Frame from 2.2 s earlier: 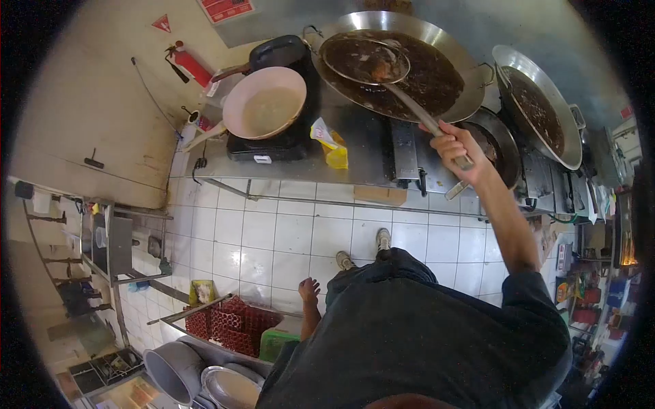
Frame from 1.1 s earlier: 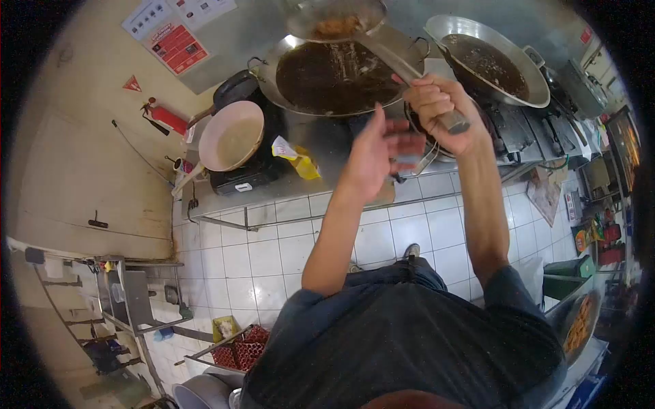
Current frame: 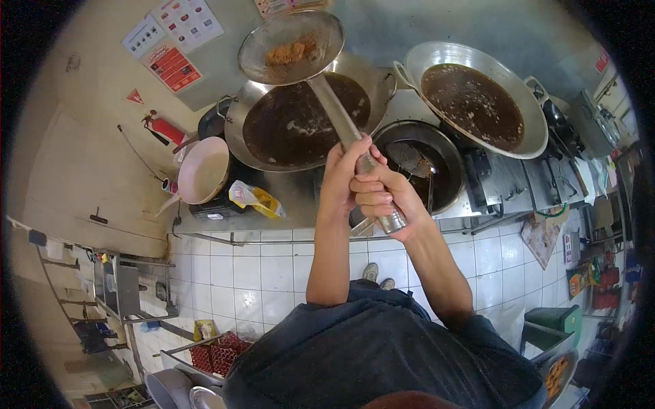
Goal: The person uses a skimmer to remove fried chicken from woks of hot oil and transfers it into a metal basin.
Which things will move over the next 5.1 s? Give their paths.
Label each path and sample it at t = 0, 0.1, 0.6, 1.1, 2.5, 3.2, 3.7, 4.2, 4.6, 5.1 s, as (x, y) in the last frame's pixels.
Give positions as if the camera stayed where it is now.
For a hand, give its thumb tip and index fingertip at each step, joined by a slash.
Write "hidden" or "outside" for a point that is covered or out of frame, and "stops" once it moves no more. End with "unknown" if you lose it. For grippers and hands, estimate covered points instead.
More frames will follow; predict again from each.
long-handled metal mesh skimmer: (318, 85) (320, 83) (334, 82) (538, 130) (601, 314) outside outside (561, 284) (469, 216) (474, 219)
piece of fried chicken: (292, 52) (295, 49) (314, 51) (542, 90) (620, 296) hidden hidden hidden hidden hidden
left hand: (366, 139)/(370, 148) (363, 136)/(367, 145) (362, 125)/(367, 135) (535, 170)/(527, 181) (522, 308)/(514, 305) (462, 308)/(457, 305) (424, 309)/(419, 304) (386, 313)/(381, 313) (338, 347)/(338, 351) (350, 343)/(348, 343)
right hand: (364, 174)/(372, 175) (362, 168)/(369, 170) (365, 155)/(374, 156) (538, 199)/(542, 210) (562, 363)/(569, 343) outside outside (514, 377)/(523, 356) (476, 316)/(488, 292) (492, 311)/(499, 285)

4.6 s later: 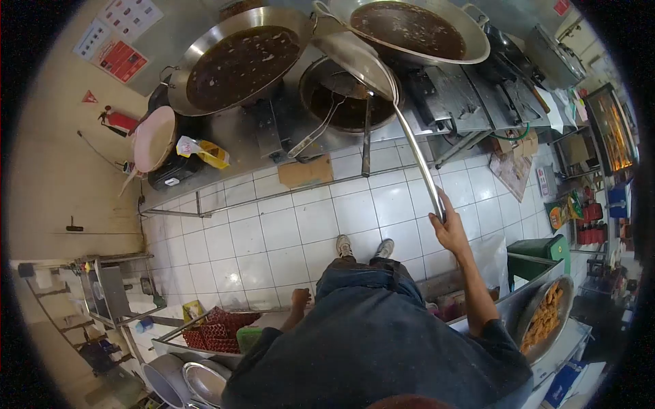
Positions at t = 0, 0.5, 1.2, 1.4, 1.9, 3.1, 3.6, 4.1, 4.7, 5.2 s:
long-handled metal mesh skimmer: (397, 108) (406, 112) (381, 50) (286, 30) (225, 66) (239, 30) (256, 49) (197, 97) (169, 76) (172, 77)
left hand: (309, 289)/(310, 294) (321, 285)/(320, 287) (308, 290)/(308, 292) (286, 279)/(288, 282) (250, 277)/(253, 277) (276, 281)/(277, 282) (266, 272)/(267, 273) (270, 279)/(275, 282) (261, 275)/(262, 275) (257, 279)/(254, 273)
right hand: (435, 217)/(441, 187) (454, 211)/(454, 181) (439, 181)/(447, 158) (351, 90)/(366, 76) (253, 86)/(259, 87) (278, 35)/(282, 44) (296, 59)/(305, 59) (246, 83)/(235, 98) (211, 69)/(200, 81) (197, 81)/(192, 86)

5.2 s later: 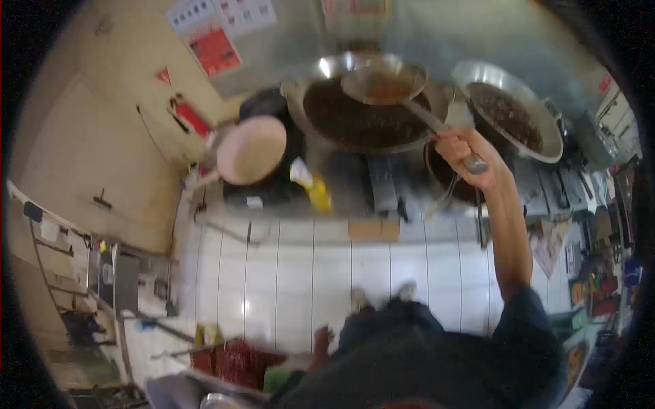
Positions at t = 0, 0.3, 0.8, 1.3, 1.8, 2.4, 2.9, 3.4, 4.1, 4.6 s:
long-handled metal mesh skimmer: (411, 105) (466, 132) (555, 178) (524, 203) (522, 196) (508, 198) (467, 109) (385, 111) (365, 88) (433, 79)
left hand: (332, 327)/(329, 320) (326, 325)/(327, 324) (370, 348)/(368, 350) (374, 355)/(372, 357) (366, 357)/(365, 358) (325, 317)/(326, 319) (325, 310)/(325, 310) (315, 322)/(317, 323) (313, 319)/(314, 320) (324, 324)/(325, 325)
right hand: (447, 130)/(438, 131) (508, 162)/(498, 162) (572, 255)/(568, 231) (539, 263)/(543, 249) (538, 261)/(543, 245) (520, 280)/(529, 262) (504, 200)/(510, 184) (412, 139)/(412, 145) (414, 105)/(401, 113) (470, 122)/(473, 106)

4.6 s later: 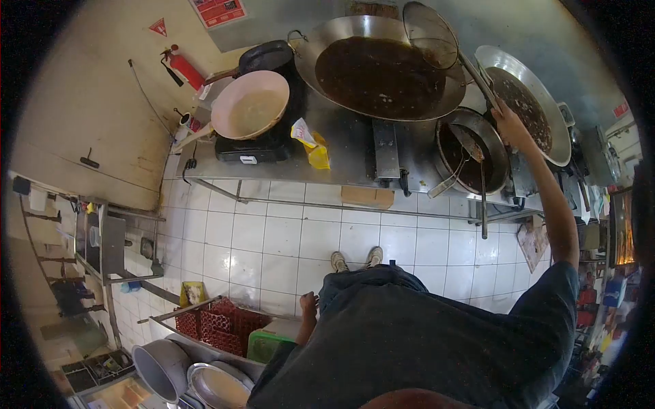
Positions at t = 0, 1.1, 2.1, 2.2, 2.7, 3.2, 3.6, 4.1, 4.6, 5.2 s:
long-handled metal mesh skimmer: (461, 57) (384, 59) (399, 90) (388, 89) (430, 51) (472, 72) (434, 109) (402, 90) (431, 77) (491, 123)
left hand: (313, 292)/(313, 292) (305, 298)/(306, 298) (310, 296)/(311, 296) (311, 296)/(312, 295) (311, 295)/(308, 297) (309, 290)/(310, 291) (310, 290)/(310, 291) (303, 293)/(304, 294) (305, 265)/(305, 264) (394, 232)/(394, 227)
right hand: (492, 109)/(497, 94) (449, 92)/(436, 100) (440, 118)/(442, 126) (438, 109)/(440, 117) (474, 97)/(467, 101) (502, 125)/(502, 106) (486, 144)/(482, 152) (455, 128)/(450, 136) (430, 96)/(439, 103) (464, 119)/(474, 125)

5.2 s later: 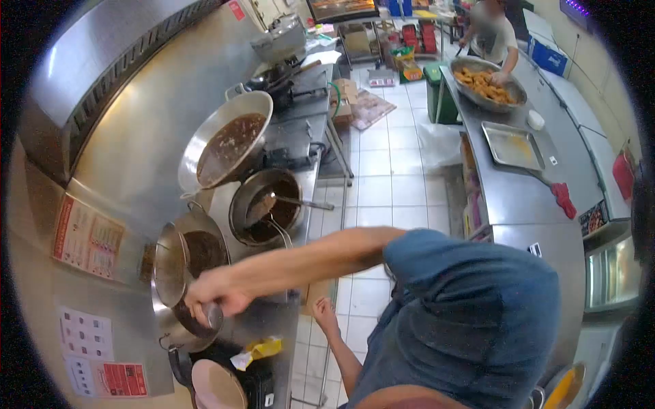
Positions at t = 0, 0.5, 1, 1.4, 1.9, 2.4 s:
long-handled metal mesh skimmer: (187, 283) (202, 231) (237, 149) (273, 155) (290, 161) (259, 129)
left hand: (327, 300)/(324, 298) (342, 276)/(339, 276) (362, 290)/(360, 294) (403, 317)/(404, 322) (386, 314)/(385, 315) (391, 292)/(390, 296)
right hand: (187, 309)/(190, 301) (202, 246)/(203, 242) (301, 139)/(298, 143) (359, 143)/(344, 138) (362, 149)/(353, 142) (341, 113)/(337, 113)

